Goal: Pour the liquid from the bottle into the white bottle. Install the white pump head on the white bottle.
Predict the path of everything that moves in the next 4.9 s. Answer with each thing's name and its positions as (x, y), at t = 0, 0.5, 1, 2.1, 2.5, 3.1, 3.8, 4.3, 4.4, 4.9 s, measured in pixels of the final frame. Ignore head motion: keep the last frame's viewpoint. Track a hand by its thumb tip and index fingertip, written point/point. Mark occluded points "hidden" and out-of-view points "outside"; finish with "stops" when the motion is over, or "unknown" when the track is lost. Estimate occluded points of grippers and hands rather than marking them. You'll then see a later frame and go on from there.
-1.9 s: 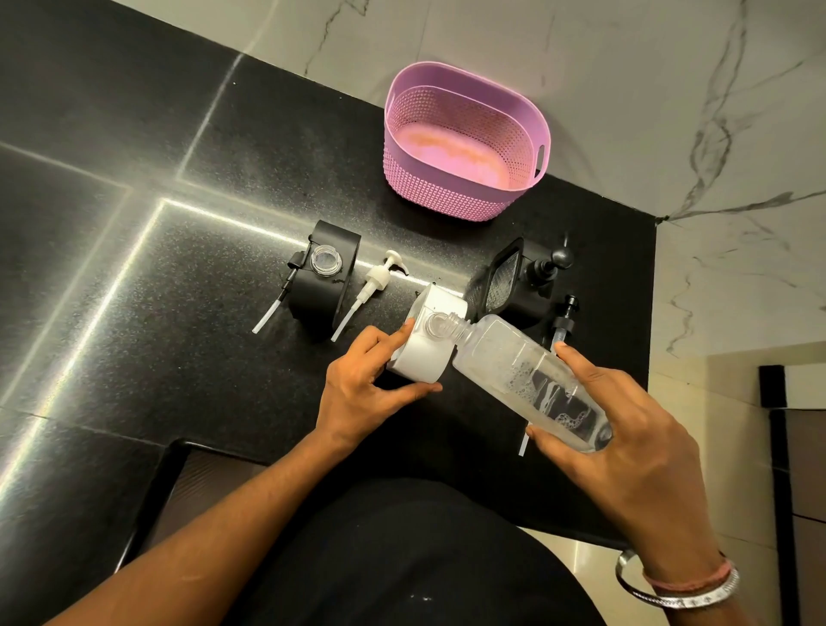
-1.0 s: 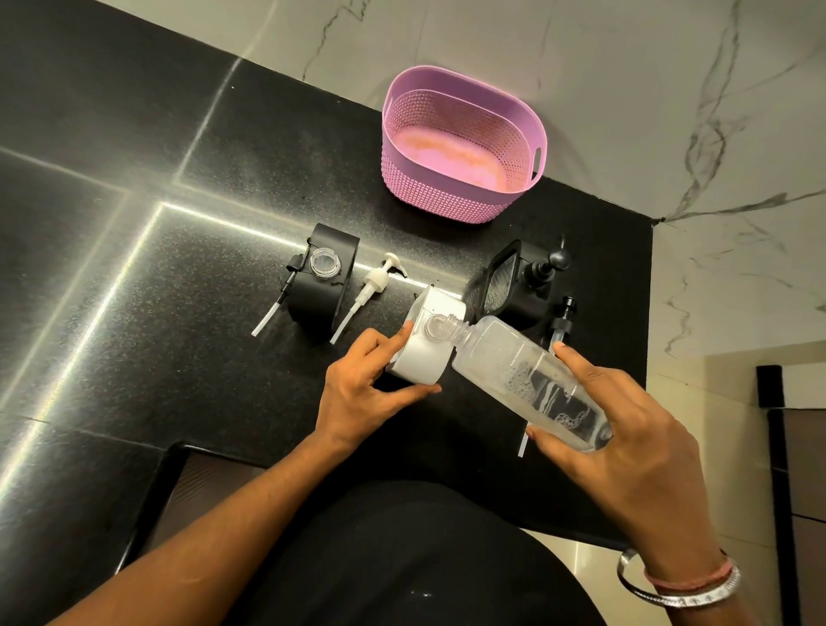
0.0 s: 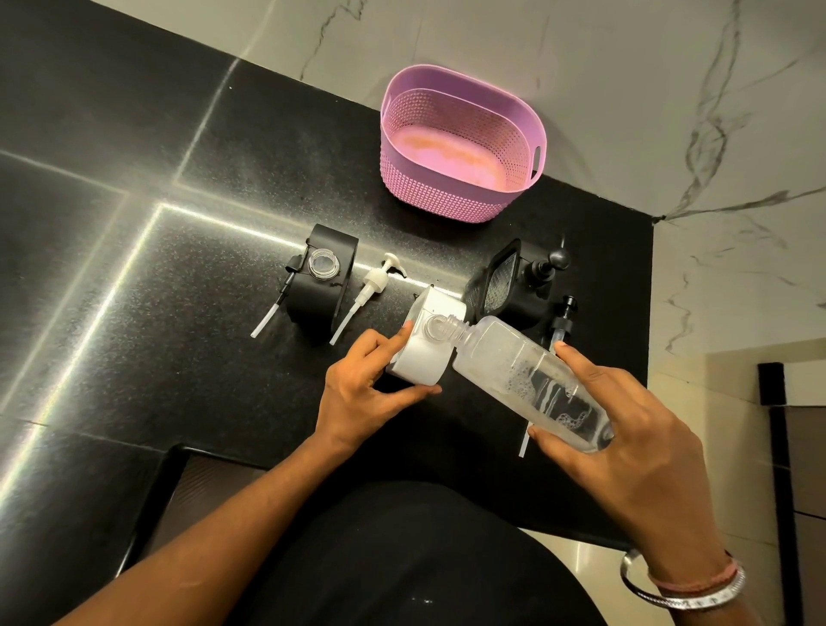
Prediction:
clear plastic bottle: (529, 382) (529, 381) (528, 380) (529, 380) (529, 380) (528, 382) (559, 362) (528, 349) stops
white dispenser bottle: (426, 338) (425, 338) (426, 339) (426, 339) (426, 338) (426, 340) (431, 338) (435, 340) (435, 341) (443, 347)
left hand: (431, 385)/(404, 322) (432, 386)/(404, 324) (433, 389)/(403, 318) (432, 387)/(405, 318) (433, 386)/(404, 317) (433, 387)/(403, 316) (437, 386)/(407, 317) (431, 388)/(411, 365) (430, 387)/(410, 368) (389, 323)/(386, 317)
right hand: (536, 439)/(568, 348) (538, 439)/(568, 350) (538, 437)/(567, 348) (539, 437)/(569, 346) (538, 438)/(568, 346) (536, 437)/(569, 348) (504, 397)/(564, 354) (474, 359)/(557, 339) (469, 365)/(556, 339) (412, 389)/(476, 339)

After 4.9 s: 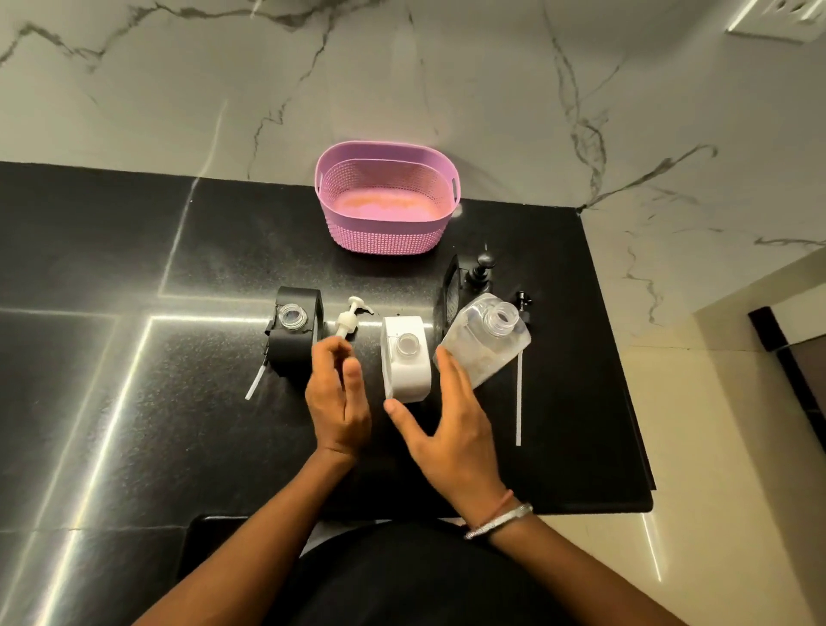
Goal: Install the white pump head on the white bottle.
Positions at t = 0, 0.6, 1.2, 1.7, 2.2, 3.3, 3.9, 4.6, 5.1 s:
white dispenser bottle: (407, 359) (395, 338) (396, 340) (402, 343) stops
white pump head: (347, 321) (361, 310) (353, 266) (389, 300) (402, 316) stops
left hand: (352, 349)/(353, 348) (364, 332)/(374, 321) (363, 284)/(350, 256) (392, 317)/(390, 290) (412, 329)/(391, 316) (396, 329)/(400, 295) (403, 330)/(389, 275) (414, 332)/(407, 273) (429, 330)/(393, 283)
right hand: (387, 401)/(435, 345) (377, 358)/(403, 318) (379, 360)/(405, 318) (378, 365)/(409, 316) (381, 366)/(404, 319) (381, 359)/(409, 315) (379, 360)/(407, 315) (380, 360)/(406, 319) (383, 367)/(407, 326)

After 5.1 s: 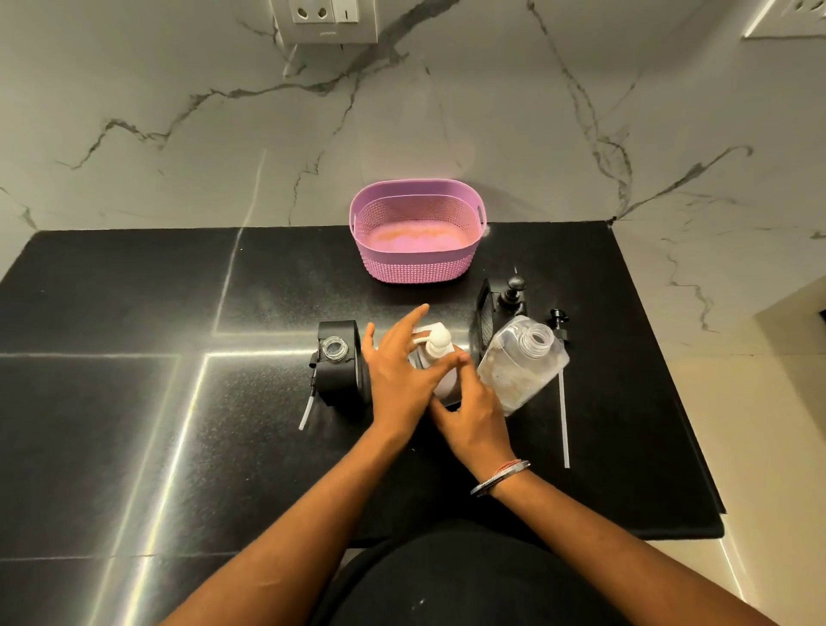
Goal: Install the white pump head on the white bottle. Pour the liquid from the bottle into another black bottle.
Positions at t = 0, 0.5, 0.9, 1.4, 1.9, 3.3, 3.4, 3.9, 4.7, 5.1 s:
clear plastic bottle: (523, 364) (523, 364) (523, 364) (523, 364) (523, 364) (523, 364) (523, 364) (515, 363) (442, 369) (449, 373)
white dispenser bottle: (441, 373) (441, 372) (442, 375) (443, 373) (442, 372) (422, 315) stops
white pump head: (439, 343) (440, 341) (439, 343) (440, 340) (438, 336) (425, 289) stops
black dispenser bottle: (339, 361) (339, 361) (339, 361) (339, 361) (339, 361) (339, 361) (339, 361) (337, 361) (349, 380) (362, 388)
left hand: (467, 354)/(429, 310) (460, 352)/(430, 327) (448, 351)/(438, 343) (448, 351)/(443, 328) (451, 336)/(428, 309) (429, 352)/(403, 307) (408, 374)/(386, 331) (362, 379)/(313, 348) (375, 404)/(329, 389) (401, 410)/(339, 385)
right hand: (424, 392)/(445, 351) (425, 389)/(449, 343) (418, 390)/(442, 355) (421, 388)/(447, 341) (413, 383)/(448, 337) (429, 416)/(428, 391) (481, 417)/(488, 421) (474, 398)/(518, 352) (456, 428)/(462, 370) (470, 423)/(464, 364)

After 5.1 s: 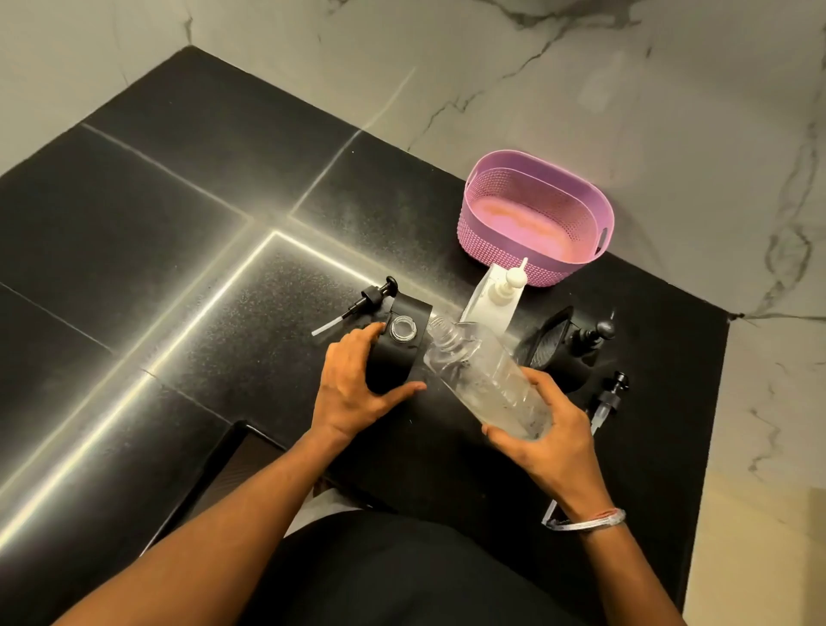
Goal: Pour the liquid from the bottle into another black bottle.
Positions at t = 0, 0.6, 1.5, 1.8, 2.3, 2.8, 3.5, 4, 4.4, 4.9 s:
right hand: (481, 434)/(507, 377) (492, 428)/(507, 360) (496, 437)/(520, 375) (498, 438)/(524, 371) (499, 437)/(525, 369) (501, 439)/(530, 367) (504, 440)/(534, 362) stops

